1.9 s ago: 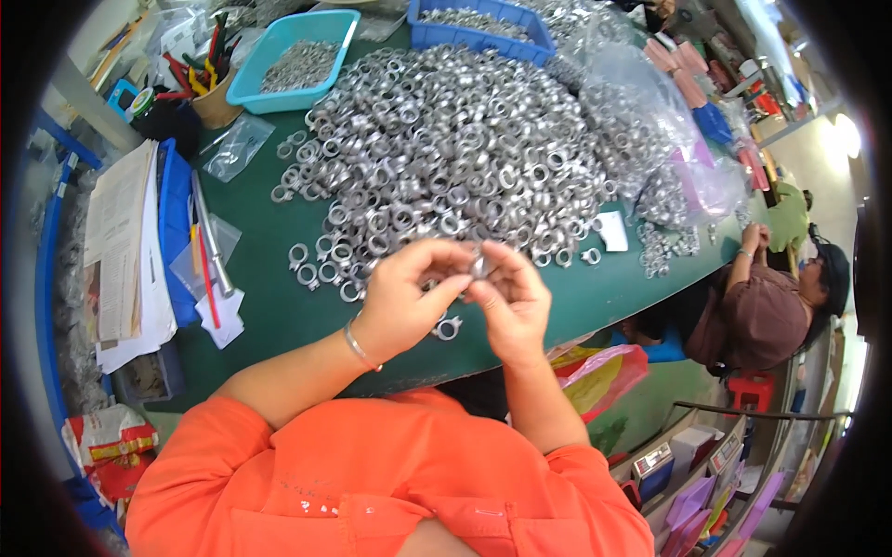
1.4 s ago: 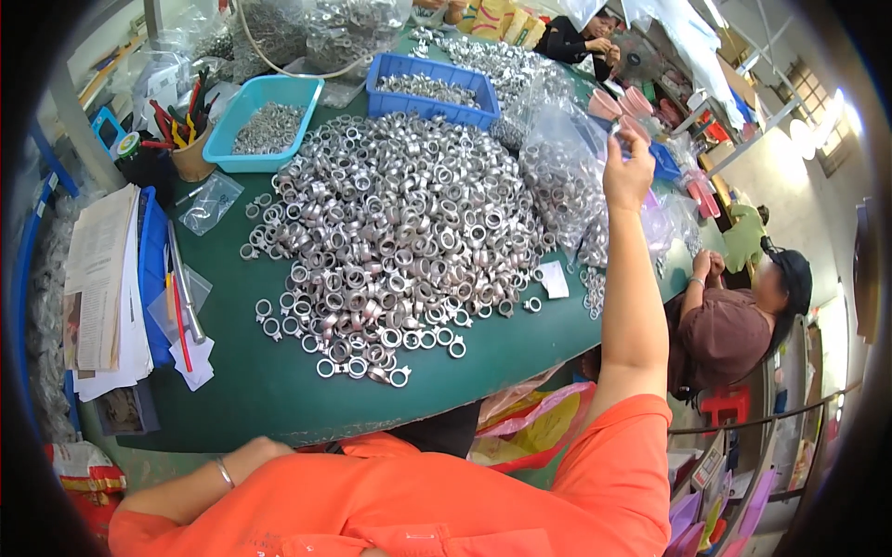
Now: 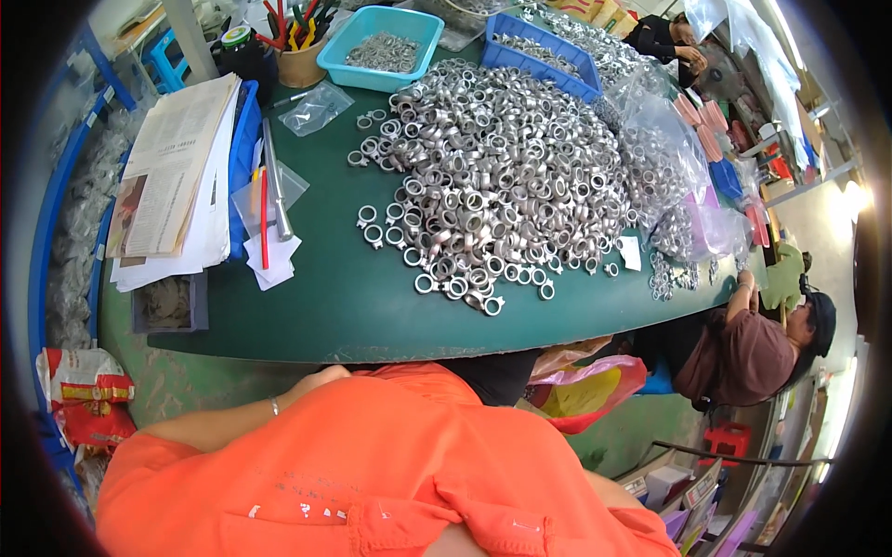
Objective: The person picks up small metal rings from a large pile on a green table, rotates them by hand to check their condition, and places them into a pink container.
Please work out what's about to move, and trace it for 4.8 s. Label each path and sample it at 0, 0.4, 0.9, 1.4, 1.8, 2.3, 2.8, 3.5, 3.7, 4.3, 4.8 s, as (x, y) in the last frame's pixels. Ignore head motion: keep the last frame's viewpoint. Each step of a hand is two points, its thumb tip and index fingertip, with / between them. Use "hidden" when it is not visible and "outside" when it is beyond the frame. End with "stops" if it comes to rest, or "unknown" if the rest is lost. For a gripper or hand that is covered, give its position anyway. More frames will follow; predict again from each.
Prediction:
silver metal ring: hidden hidden hidden hidden hidden hidden (510, 266) (516, 274) (505, 283) stops
left hand: (347, 391)/(349, 390) (338, 407)/(344, 397) (384, 325)/(391, 313) (434, 322)/(438, 313) (436, 309)/(439, 301) (477, 300)/(485, 296) (498, 273)/(501, 266) (498, 284)/(503, 268) (494, 288)/(500, 275) (489, 286)/(492, 278) (484, 287)/(489, 278)
right hand: (515, 419)/(507, 421) (506, 412)/(499, 415) (532, 431)/(517, 444) (541, 443)/(533, 450) (525, 464)/(523, 468) (590, 269)/(592, 257) (505, 281)/(512, 274) (529, 281)/(521, 261) (517, 279)/(505, 269) (513, 276)/(500, 277) (509, 279)/(498, 276)

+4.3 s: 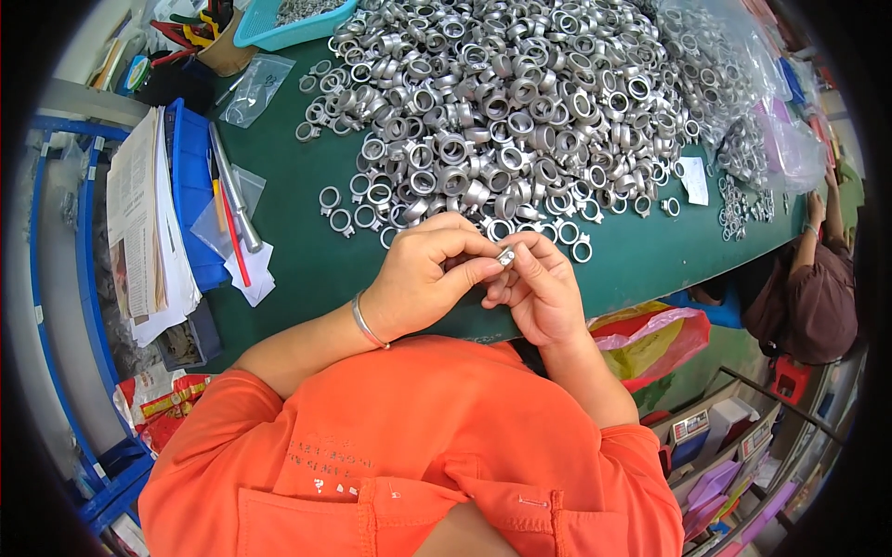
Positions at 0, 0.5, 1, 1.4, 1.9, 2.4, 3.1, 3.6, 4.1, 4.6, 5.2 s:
silver metal ring: (506, 258) (505, 257) (790, 58) hidden hidden hidden hidden hidden hidden hidden hidden
silver metal ring: hidden hidden hidden (578, 114) (508, 222) (500, 237) (500, 240) (498, 246) (493, 251) (441, 237) (444, 237)
left hand: (491, 265)/(495, 252) (485, 266)/(491, 252) (468, 264)/(470, 252) (479, 254)/(483, 243) (482, 247)/(484, 236) (481, 254)/(482, 245) (471, 237)/(478, 230) (473, 251)/(480, 236) (471, 237)/(492, 234) (468, 231)/(471, 228) (475, 234)/(478, 227)
right hand: (525, 244)/(508, 246) (520, 248)/(506, 244) (779, 47)/(787, 43) (584, 125)/(592, 116) (504, 245)/(507, 232) (496, 258)/(516, 243) (503, 262)/(533, 222) (516, 256)/(513, 238) (495, 274)/(508, 269) (509, 191)/(513, 184) (511, 191)/(507, 178)

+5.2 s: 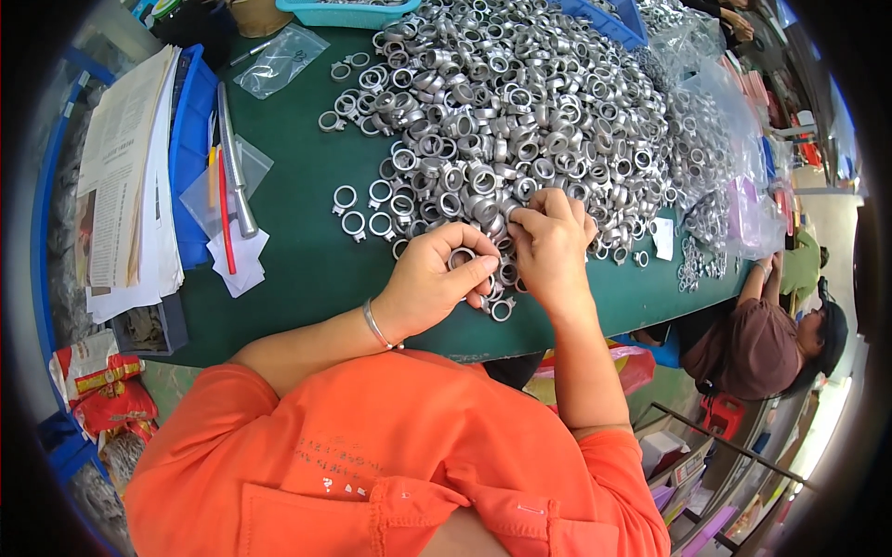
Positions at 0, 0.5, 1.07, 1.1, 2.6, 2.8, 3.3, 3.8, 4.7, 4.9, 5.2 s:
silver metal ring: (461, 259) (461, 265) (460, 272) (460, 272) (456, 266) (458, 270) (448, 259) (458, 249) (499, 312) (502, 303) (525, 285)
silver metal ring: hidden (507, 254) (508, 260) (508, 258) (507, 262) (504, 259) (773, 143) hidden hidden hidden hidden
left hand: (493, 262)/(494, 256) (495, 261)/(498, 262) (498, 275)/(498, 273) (498, 273)/(498, 273) (495, 271)/(490, 267) (490, 281)/(488, 273) (478, 263)/(482, 253) (452, 237)/(465, 204) (496, 302)/(501, 300) (491, 293)/(495, 282) (499, 280)/(501, 285)
right hand: (519, 226)/(519, 215) (516, 268)/(514, 267) (521, 274)/(509, 247) (518, 275)/(508, 247) (501, 280)/(513, 250) (505, 273)/(516, 253) (763, 140)/(776, 139) (452, 269)/(458, 252) (501, 319)/(492, 312) (504, 315)/(502, 303) (513, 301)/(523, 290)

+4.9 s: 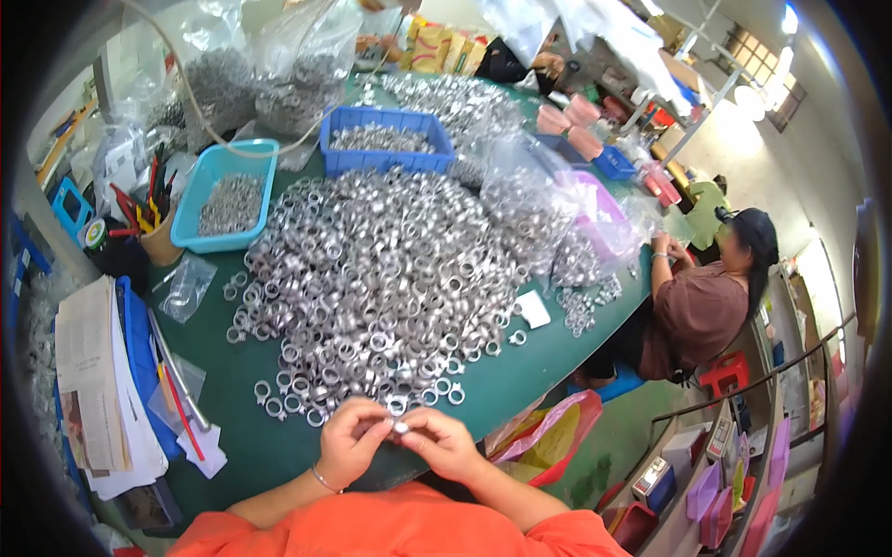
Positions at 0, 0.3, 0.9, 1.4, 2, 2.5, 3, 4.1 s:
silver metal ring: (400, 426) (409, 407) (401, 411) (409, 407) (387, 413) (369, 418) hidden hidden
silver metal ring: hidden hidden hidden hidden (416, 376) (403, 398) (402, 407) (385, 416)
left hand: (387, 423)/(385, 414) (388, 411)/(392, 414) (393, 423)/(391, 416) (388, 415)/(389, 410) (374, 402)/(393, 401) (392, 415)/(394, 408) (391, 422)/(394, 416) (384, 409)/(405, 403)
right hand: (407, 435)/(401, 426) (407, 422)/(409, 411) (413, 409)/(401, 395) (414, 422)/(416, 391) (425, 380)/(420, 370) (408, 411)/(406, 405) (406, 423)/(414, 402) (417, 418)/(413, 415)

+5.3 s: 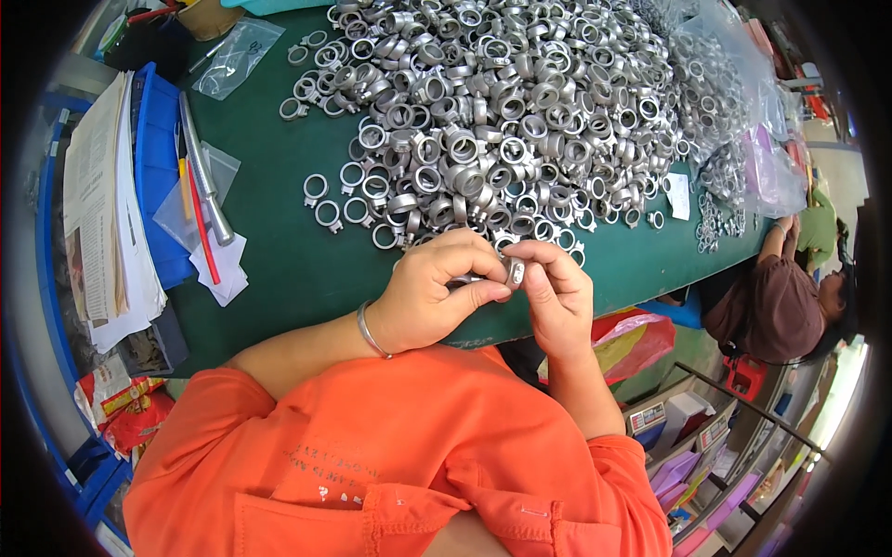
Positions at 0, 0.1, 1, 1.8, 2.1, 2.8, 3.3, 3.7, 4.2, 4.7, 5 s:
silver metal ring: (514, 273) (514, 275) (470, 278) (463, 272) (456, 264) (454, 263) (441, 253) (434, 268) (681, 234) hidden hidden
silver metal ring: hidden hidden (544, 242) (514, 259) (521, 257) (506, 269) (793, 97) hidden hidden hidden hidden
pink and yellow sack: (633, 345) (633, 345) (633, 345) (633, 345) (633, 345) (633, 345) (633, 345) (633, 345) (633, 345) (575, 342) (585, 345)
left hand: (501, 289)/(499, 278) (501, 290)/(500, 277) (500, 272)/(507, 281) (503, 282)/(504, 271) (498, 277)/(498, 265) (490, 271)/(488, 260) (473, 257)/(476, 253) (423, 205)/(465, 202) (408, 216)/(505, 236) (416, 219)/(477, 215) (423, 230)/(484, 223)
right hand: (532, 266)/(516, 247) (528, 271)/(517, 251) (545, 243)/(553, 233) (519, 261)/(519, 236) (516, 277)/(532, 236) (499, 285)/(513, 257) (793, 105)/(798, 106) (466, 245)/(451, 192) (688, 232)/(654, 253) (608, 331)/(603, 330) (585, 321)/(581, 311)

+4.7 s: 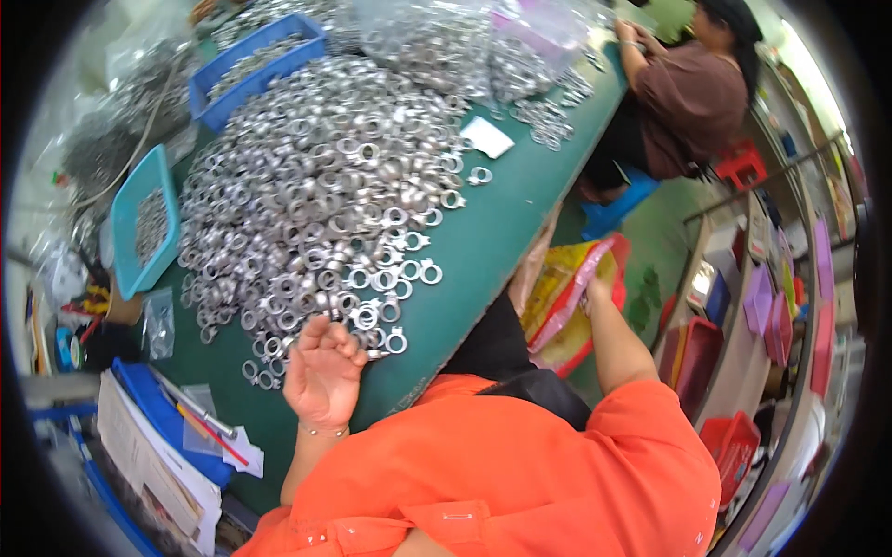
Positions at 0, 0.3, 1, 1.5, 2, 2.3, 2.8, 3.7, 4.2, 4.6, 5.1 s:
silver metal ring: hidden hidden hidden hidden (362, 266) (361, 319) (378, 328) (378, 334) (381, 338) (384, 331) (389, 335)
pink and yellow sack: (571, 304) (576, 300) (601, 264) (514, 302) stops
left hand: (290, 350)/(322, 317) (297, 353)/(331, 318) (314, 346)/(346, 316) (316, 344)/(348, 312) (354, 339)/(354, 322) (354, 338)/(357, 329) (382, 346)/(373, 341) (372, 341)/(366, 331) (365, 342)/(363, 336) (376, 344)/(369, 323) (380, 347)/(375, 333)
right hand: (587, 271)/(583, 274) (558, 283)/(549, 279) (548, 264)/(544, 271) (435, 234)/(433, 229) (372, 275)/(366, 267) (380, 326)/(373, 319) (382, 300)/(367, 310) (388, 335)/(385, 327) (395, 340)/(389, 327) (395, 350)/(392, 338) (399, 351)/(392, 342)

